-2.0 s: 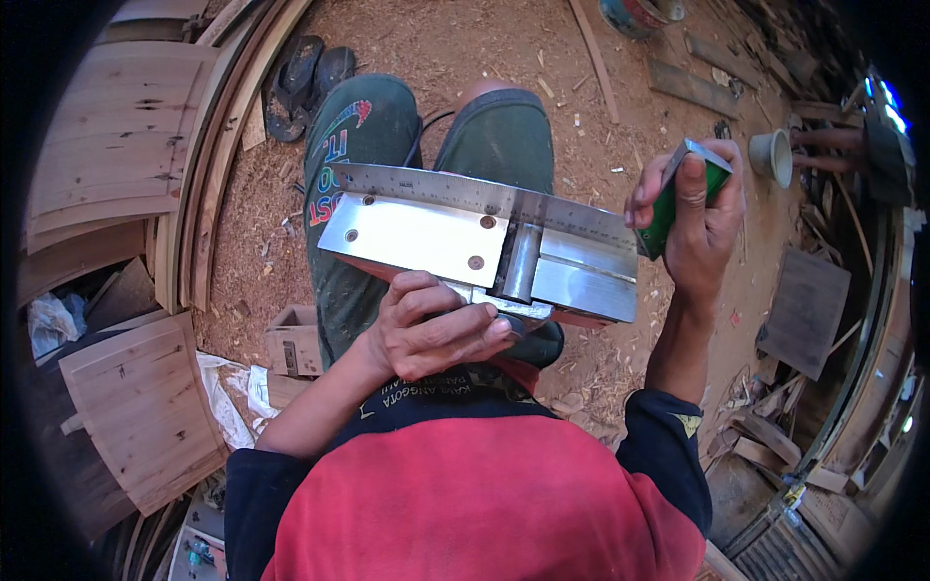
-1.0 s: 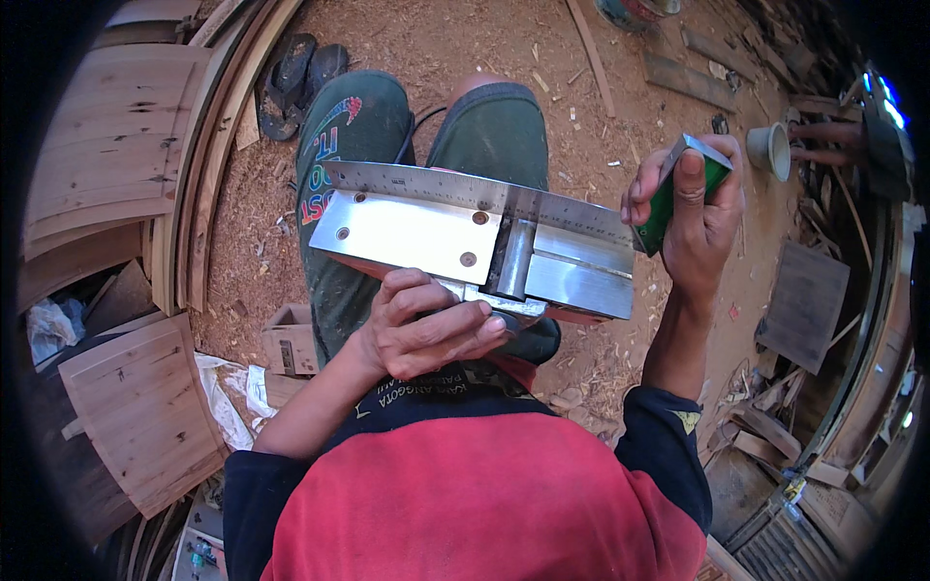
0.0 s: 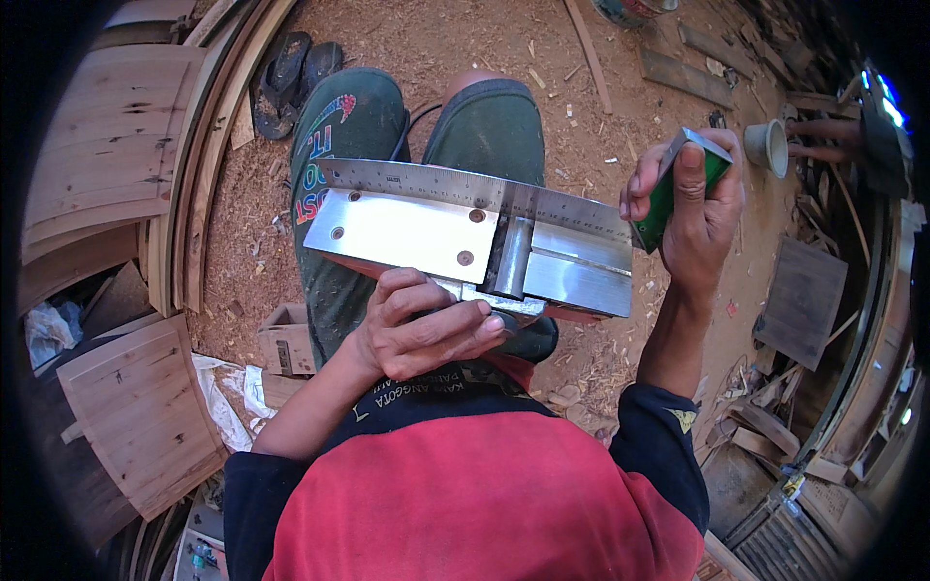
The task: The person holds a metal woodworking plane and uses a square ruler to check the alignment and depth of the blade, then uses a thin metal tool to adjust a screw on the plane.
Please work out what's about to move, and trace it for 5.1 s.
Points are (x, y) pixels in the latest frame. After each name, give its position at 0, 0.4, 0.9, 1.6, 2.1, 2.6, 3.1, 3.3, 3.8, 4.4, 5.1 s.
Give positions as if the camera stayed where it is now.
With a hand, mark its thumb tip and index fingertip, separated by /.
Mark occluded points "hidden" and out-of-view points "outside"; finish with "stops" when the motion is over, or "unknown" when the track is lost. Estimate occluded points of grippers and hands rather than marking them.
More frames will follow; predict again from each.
steel try square with green handle: (532, 204) (532, 203) (522, 220) (508, 244) (504, 247) (502, 258) stops

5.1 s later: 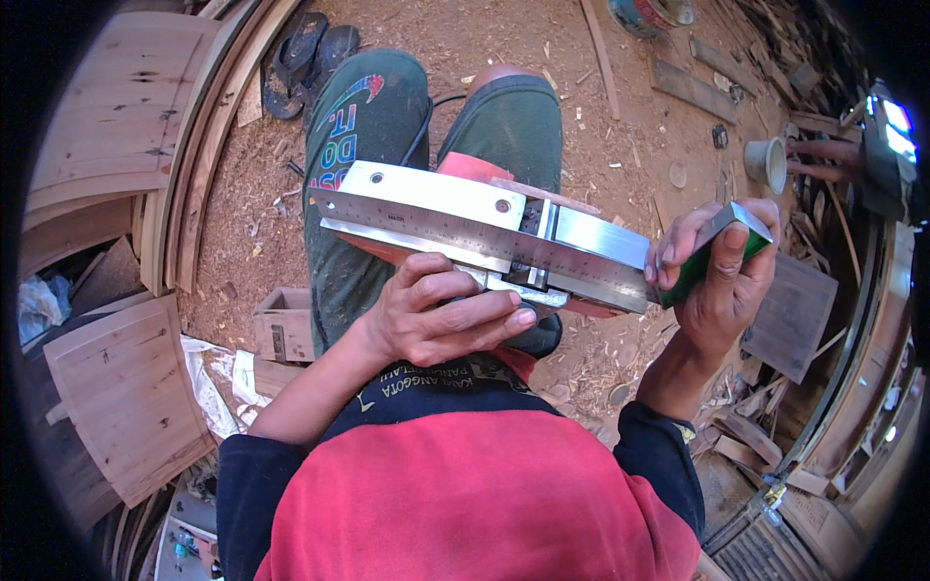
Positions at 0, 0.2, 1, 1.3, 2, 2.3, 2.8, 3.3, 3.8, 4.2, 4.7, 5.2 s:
red electric planer with silver sole: (485, 234) (484, 235) (515, 235) (493, 230) stops
steel try square with green handle: (533, 253) (536, 254) (565, 204) hidden hidden hidden hidden hidden hidden hidden hidden hidden
right hand: (744, 232)/(727, 217) (742, 234)/(724, 217) (584, 180)/(595, 185) (589, 237)/(577, 217) (557, 271)/(530, 258) (560, 275)/(528, 258) (557, 279)/(532, 264) (551, 273)/(544, 252) (562, 266)/(541, 256) (560, 273)/(528, 256) (555, 275)/(527, 262) (557, 278)/(528, 264)

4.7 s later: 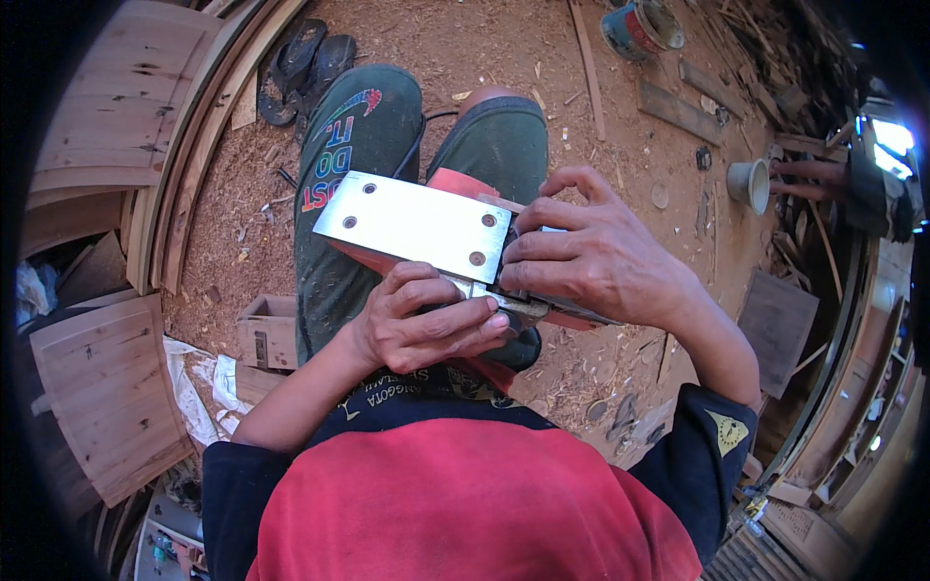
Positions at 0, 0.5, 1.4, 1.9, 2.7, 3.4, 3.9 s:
red electric planer with silver sole: (471, 244) (472, 246) (471, 245) (474, 242) (500, 249) (480, 254) (474, 253)
steel try square with green handle: hidden hidden hidden hidden (529, 185) (534, 178) (590, 197)
left hand: (486, 323)/(502, 323) (484, 325)/(500, 327) (485, 324)/(501, 325) (482, 331)/(517, 328) (469, 329)/(477, 320) (466, 337)/(464, 330) (480, 335)/(489, 321)
right hand: (537, 292)/(511, 279) (538, 294)/(512, 281) (538, 306)/(514, 282) (552, 287)/(525, 264) (573, 179)/(578, 179) (561, 196)/(568, 198) (744, 194)/(718, 175)

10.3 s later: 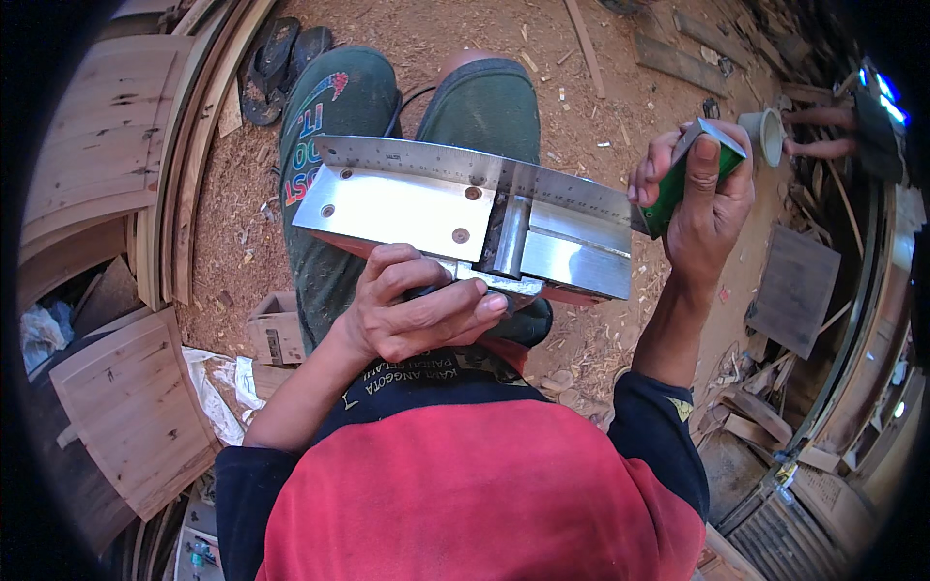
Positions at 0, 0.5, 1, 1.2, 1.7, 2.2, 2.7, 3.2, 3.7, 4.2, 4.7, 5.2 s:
steel try square with green handle: (532, 183) (531, 180) (511, 224) (505, 226) (500, 235) (501, 234) (501, 236) (501, 239) stops
right hand: (710, 145)/(688, 130) (710, 143)/(691, 126) (768, 197)/(728, 154) (761, 197)/(718, 156) (751, 211)/(712, 169) (747, 202)/(708, 162) (743, 207)/(710, 165) (737, 217)/(706, 177) (726, 224)/(702, 188) (733, 219)/(701, 180) (732, 221)/(707, 183) (736, 228)/(706, 185)

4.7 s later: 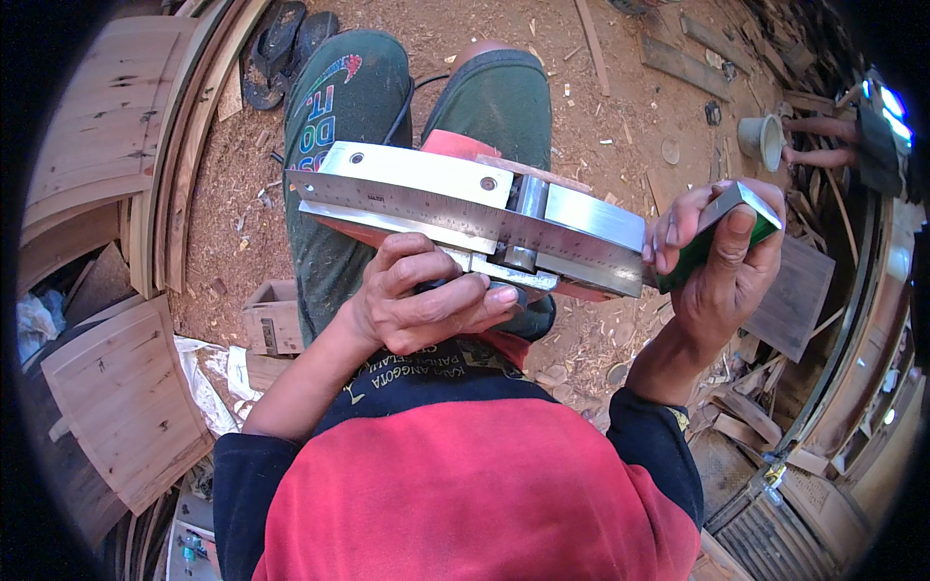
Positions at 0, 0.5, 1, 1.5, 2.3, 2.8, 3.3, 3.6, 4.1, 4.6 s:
steel try square with green handle: (523, 232) (524, 236) (524, 236) (527, 235) (527, 237) (526, 234) (526, 235) (527, 235) (527, 234) (536, 219)
right hand: (748, 226)/(724, 188) (752, 232)/(723, 189) (749, 229)/(721, 195) (754, 231)/(728, 195) (753, 230)/(725, 194) (755, 229)/(726, 195) (752, 228)/(724, 193) (752, 232)/(724, 191) (756, 231)/(725, 193) (775, 229)/(740, 186)

